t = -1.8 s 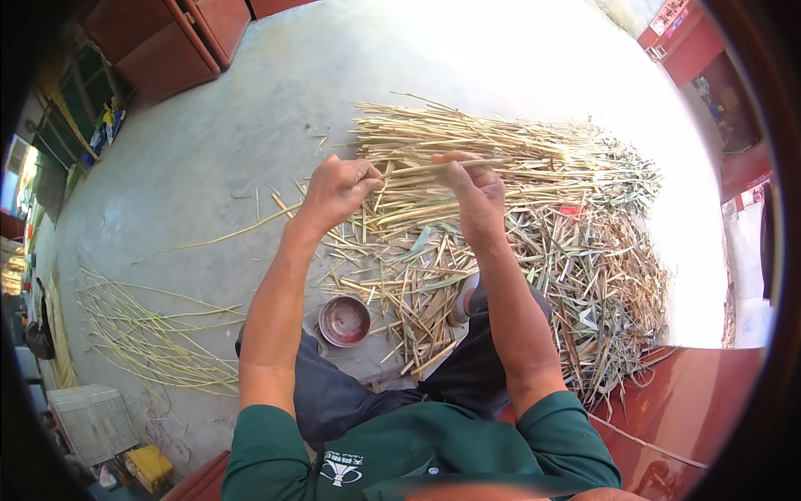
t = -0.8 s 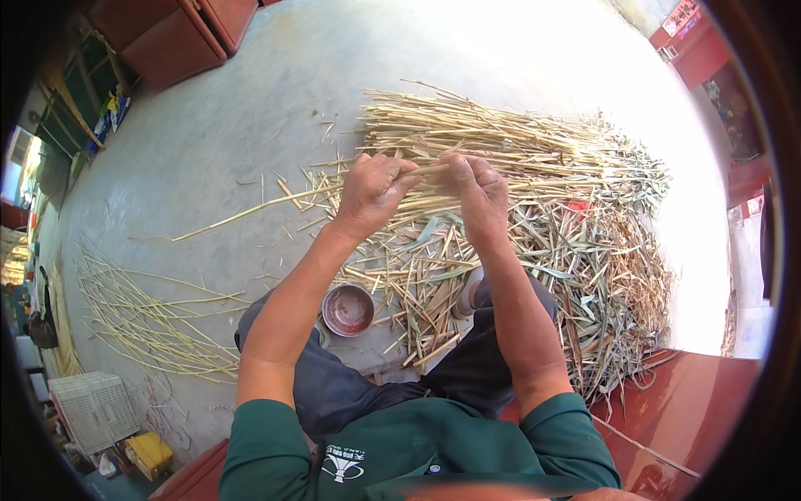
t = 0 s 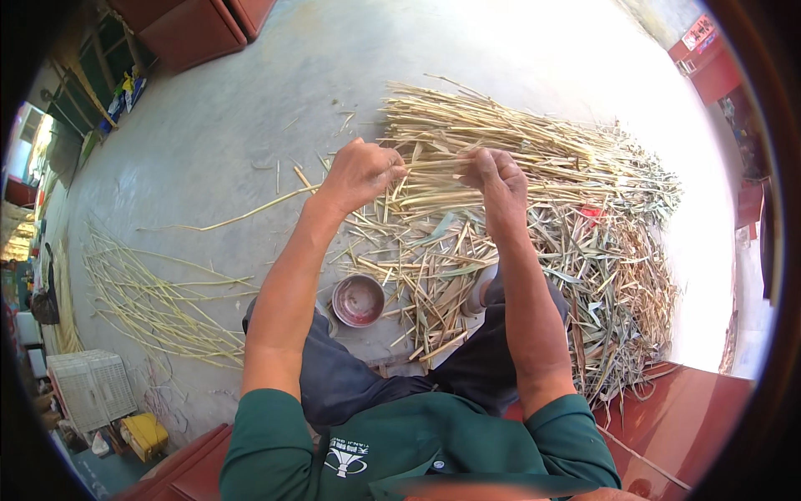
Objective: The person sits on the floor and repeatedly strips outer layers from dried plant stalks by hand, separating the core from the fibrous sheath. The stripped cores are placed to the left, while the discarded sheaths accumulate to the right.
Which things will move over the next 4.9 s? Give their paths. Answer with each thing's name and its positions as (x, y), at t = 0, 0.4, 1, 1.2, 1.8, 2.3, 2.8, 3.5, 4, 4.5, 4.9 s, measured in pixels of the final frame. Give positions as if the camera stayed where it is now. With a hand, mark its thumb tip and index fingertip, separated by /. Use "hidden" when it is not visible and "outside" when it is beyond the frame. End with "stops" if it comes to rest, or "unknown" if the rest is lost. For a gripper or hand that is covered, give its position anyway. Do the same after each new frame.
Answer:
thin dried stalk: (319, 187) (343, 171) (293, 173) (247, 197) (172, 346) hidden hidden hidden hidden hidden hidden
long thick dried stalk: hidden hidden hidden hidden hidden hidden (487, 193) (481, 135) (441, 141) (448, 153) (462, 150)
left hand: (403, 176)/(396, 170) (395, 168)/(385, 164) (365, 171)/(354, 165) (346, 193)/(334, 189) (200, 369)/(192, 358) (348, 263)/(345, 239) (344, 281)/(343, 260) (372, 169)/(374, 139) (313, 171)/(297, 161) (379, 176)/(371, 161) (401, 180)/(399, 158)
right hand: (479, 151)/(468, 150) (465, 154)/(460, 152) (559, 141)/(550, 150) (570, 144)/(563, 148) (595, 205)/(589, 208) (464, 203)/(465, 203) (451, 191)/(452, 197) (402, 136)/(398, 132) (537, 130)/(528, 128) (500, 135)/(492, 138) (503, 133)/(493, 138)

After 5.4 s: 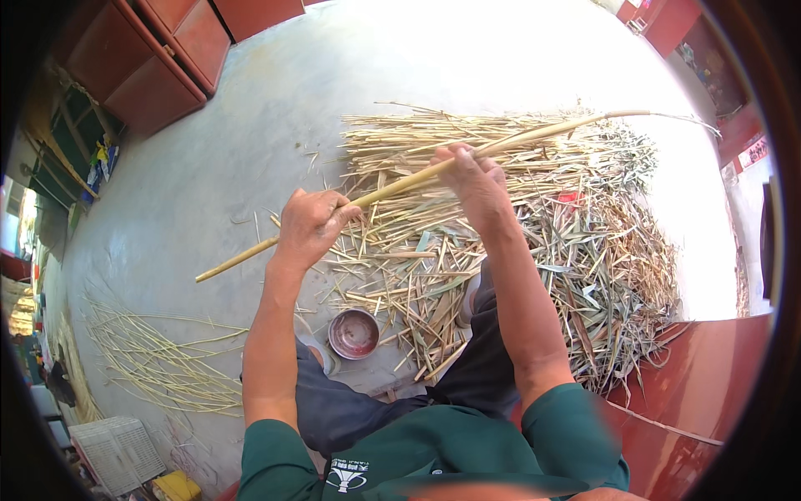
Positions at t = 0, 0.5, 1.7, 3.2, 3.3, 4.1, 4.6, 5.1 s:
long thick dried stalk: (432, 172) (391, 183) (404, 175) (361, 201) (363, 202) (356, 181) (382, 192) (394, 182)
left hand: (357, 214)/(344, 212) (379, 204)/(367, 193) (308, 217)/(296, 217) (365, 213)/(346, 215) (366, 213)/(347, 214) (347, 193)/(331, 209) (313, 218)/(299, 233) (346, 211)/(340, 206)
right hand: (463, 150)/(452, 148) (420, 163)/(409, 163) (545, 130)/(526, 136) (432, 159)/(424, 169) (434, 158)/(426, 171) (472, 167)/(465, 170) (542, 134)/(527, 130) (462, 149)/(448, 154)

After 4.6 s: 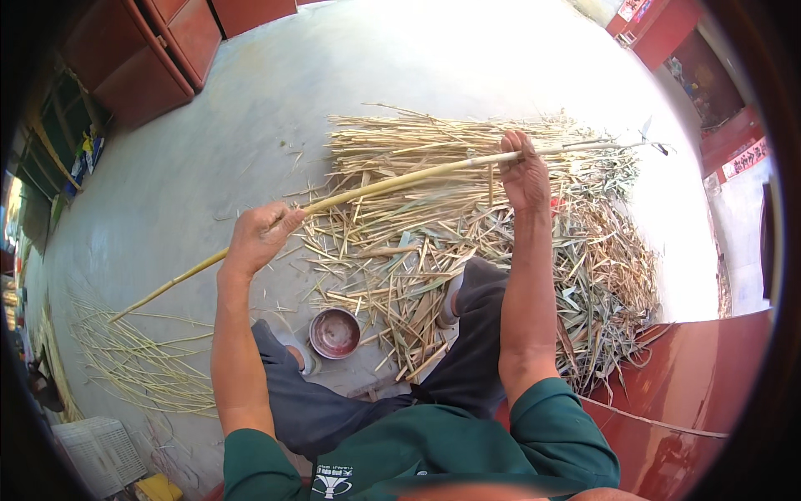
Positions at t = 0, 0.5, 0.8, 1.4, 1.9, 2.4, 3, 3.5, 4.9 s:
long thick dried stalk: (369, 189) (382, 179) (360, 184) (366, 189) (366, 200) (365, 175) (378, 184) (378, 181) (371, 196)
left hand: (300, 212)/(285, 228) (333, 207)/(327, 202) (310, 212)/(301, 207) (346, 208)/(341, 201) (337, 194)/(322, 180) (307, 197)/(304, 196) (355, 201)/(351, 192) (358, 202)/(351, 187) (300, 161)/(298, 166)
right hand: (527, 138)/(512, 134) (450, 149)/(436, 154) (455, 150)/(443, 149) (432, 161)/(423, 160) (418, 173)/(411, 172) (474, 148)/(468, 148) (427, 166)/(427, 166) (444, 160)/(440, 161) (450, 163)/(437, 168)

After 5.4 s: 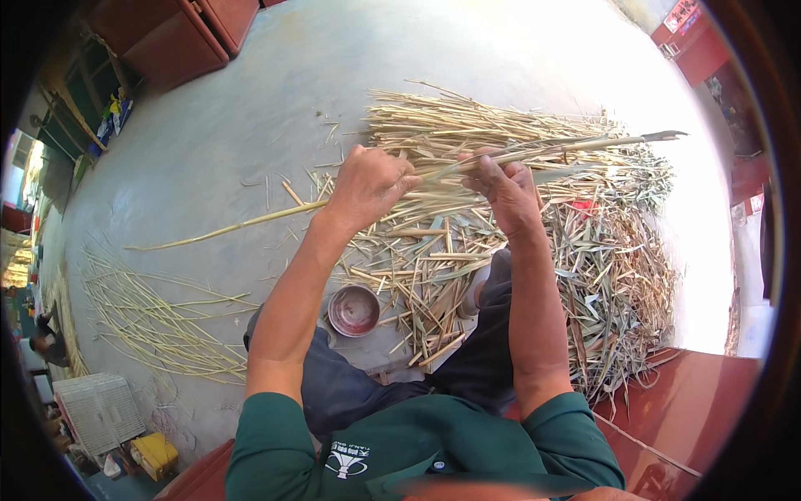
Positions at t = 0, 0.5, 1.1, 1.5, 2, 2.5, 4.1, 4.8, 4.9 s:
long thick dried stalk: (407, 180) (416, 174) (406, 164) (408, 182) (390, 161) (399, 180) (372, 175) (366, 193) (361, 193)
left hand: (413, 179)/(404, 173) (396, 185)/(392, 184) (403, 171)/(398, 168) (386, 191)/(378, 187) (362, 176)/(357, 173) (374, 190)/(370, 188) (379, 179)/(374, 174) (374, 134)/(369, 133) (398, 166)/(391, 157)
right hand: (485, 157)/(473, 152) (497, 151)/(487, 150) (490, 150)/(477, 149) (499, 161)/(493, 160) (588, 172)/(579, 173) (541, 156)/(534, 135) (598, 166)/(589, 168) (490, 158)/(479, 160) (488, 156)/(475, 160)

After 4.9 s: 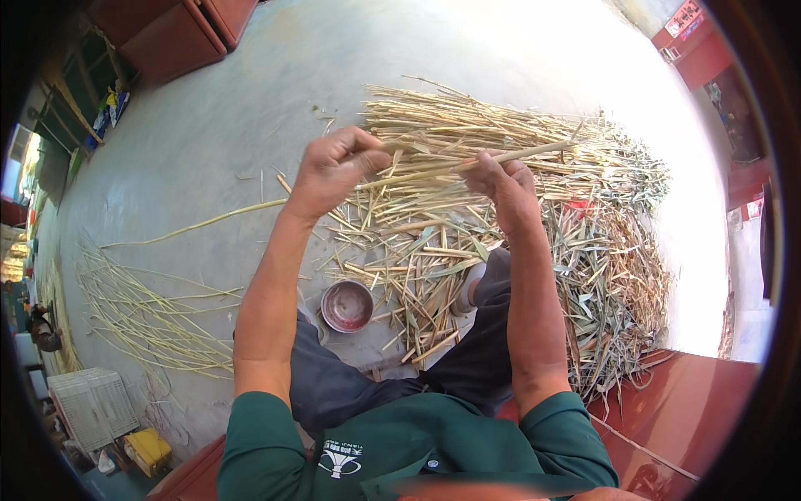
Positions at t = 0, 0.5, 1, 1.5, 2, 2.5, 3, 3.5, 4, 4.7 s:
long thick dried stalk: (357, 188) (359, 182) (349, 179) (336, 187) (325, 184) (285, 204) (193, 235) (141, 304) (163, 343) hidden
left hand: (395, 160)/(387, 151) (401, 183)/(396, 180) (375, 181)/(367, 179) (360, 189)/(354, 185) (357, 185)/(351, 179) (370, 192)/(364, 187) (257, 232)/(262, 220) (180, 326)/(180, 315) (223, 366)/(225, 358) (335, 284)/(337, 281)
right hand: (486, 152)/(472, 157) (489, 153)/(477, 145) (536, 145)/(529, 157) (506, 153)/(496, 136) (501, 143)/(494, 144) (594, 156)/(578, 151) (527, 134)/(515, 126) (491, 130)/(481, 126) (472, 134)/(469, 130) (421, 227)/(423, 224)

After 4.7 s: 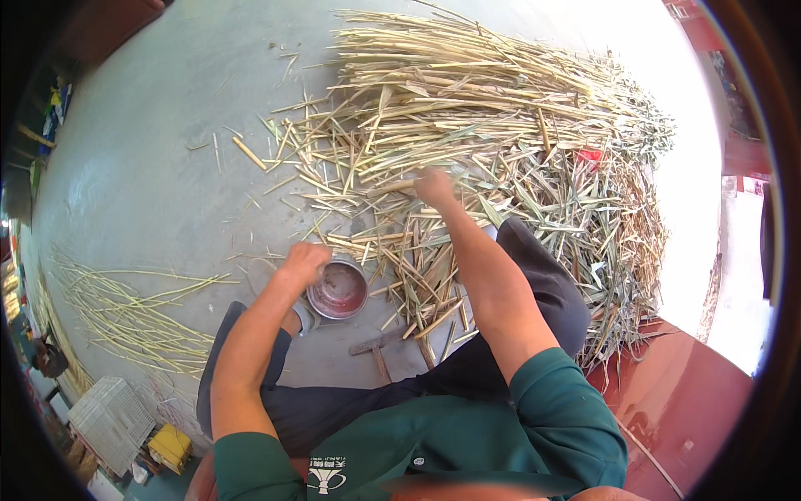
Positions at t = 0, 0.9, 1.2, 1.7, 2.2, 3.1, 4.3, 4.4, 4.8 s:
slender dried stalk: hidden hidden (473, 146) (492, 112) (511, 121) (458, 136) (419, 137) (414, 141) (431, 124)
left hand: (319, 264)/(322, 261) (348, 302)/(350, 304) (346, 301)/(347, 303) (350, 245)/(350, 239) (393, 136)/(386, 105) (359, 152)/(352, 124) (247, 105)/(246, 107) (265, 118)/(246, 106) (305, 164)/(294, 156)
right hand: (415, 181)/(418, 176) (464, 140)/(469, 138) (462, 139)/(463, 133) (494, 102)/(490, 107) (469, 85)/(466, 84) (379, 135)/(374, 138) (438, 126)/(426, 118) (436, 128)/(422, 122) (449, 113)/(434, 111)

